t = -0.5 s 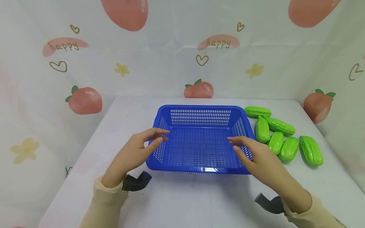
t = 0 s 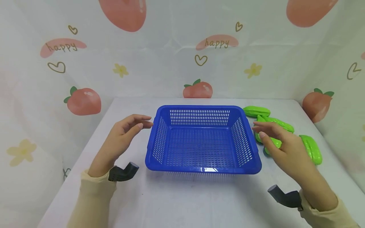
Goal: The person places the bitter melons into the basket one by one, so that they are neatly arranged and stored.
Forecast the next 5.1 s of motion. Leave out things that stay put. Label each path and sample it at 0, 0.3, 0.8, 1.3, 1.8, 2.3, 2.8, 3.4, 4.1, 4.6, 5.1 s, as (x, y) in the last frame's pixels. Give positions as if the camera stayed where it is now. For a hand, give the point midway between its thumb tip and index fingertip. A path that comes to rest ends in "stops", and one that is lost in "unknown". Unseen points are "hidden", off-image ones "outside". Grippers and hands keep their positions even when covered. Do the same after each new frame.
left hand: (144, 121) (139, 114) (138, 115) (141, 120) (143, 124) (146, 125) (149, 128) stops
right hand: (256, 130) (272, 122) (283, 121) (284, 126) (288, 130) (294, 134) (297, 137) (297, 140) (298, 143) stops

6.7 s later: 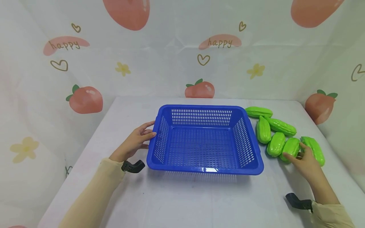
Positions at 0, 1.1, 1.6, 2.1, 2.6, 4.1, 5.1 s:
green bitter melon: (290, 149) (295, 148) (301, 145) (306, 138) (304, 128) (236, 107) (206, 116)
right hand: (295, 148) (301, 148) (308, 146) (312, 137) (315, 127) (247, 94) (209, 106)

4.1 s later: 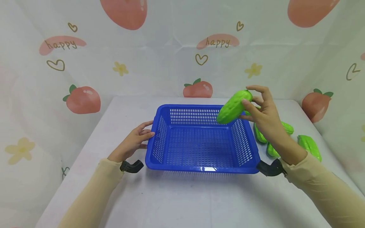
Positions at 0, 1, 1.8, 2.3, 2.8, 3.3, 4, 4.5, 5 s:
green bitter melon: (234, 106) (204, 116) (182, 130) (176, 135) (175, 136) (172, 136) stops
right hand: (245, 94) (207, 106) (180, 119) (174, 123) (174, 125) (172, 127) stops

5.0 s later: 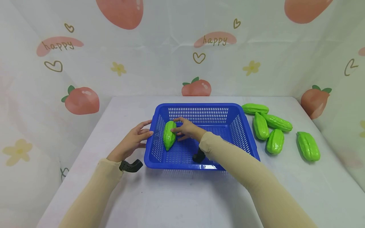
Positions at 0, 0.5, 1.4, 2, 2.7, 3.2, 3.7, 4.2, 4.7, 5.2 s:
right hand: (170, 126) (170, 126) (172, 124) (179, 111) (218, 97) (256, 91) (288, 97) (291, 118) (291, 134) (284, 139)

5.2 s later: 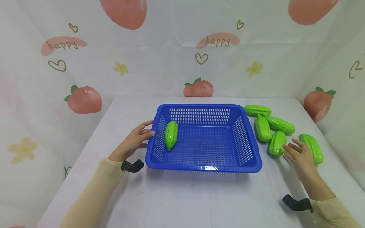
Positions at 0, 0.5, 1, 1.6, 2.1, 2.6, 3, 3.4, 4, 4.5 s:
green bitter melon: (277, 143) (277, 143) (277, 143) (276, 143) (281, 141) (289, 138) (289, 139) (291, 135) (293, 125) (279, 113)
right hand: (287, 142) (284, 143) (282, 144) (281, 145) (286, 144) (293, 138) (294, 137) (300, 133) (307, 119) (294, 105)

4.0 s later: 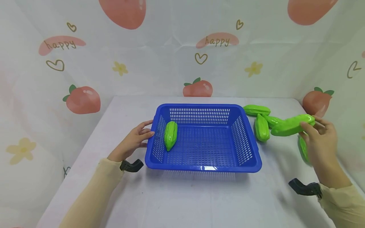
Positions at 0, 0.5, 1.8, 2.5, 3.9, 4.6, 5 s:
green bitter melon: (293, 125) (279, 113) (216, 107) (201, 123) (183, 138) stops
right hand: (307, 119) (294, 105) (221, 92) (202, 109) (181, 127) (181, 124) (180, 124)

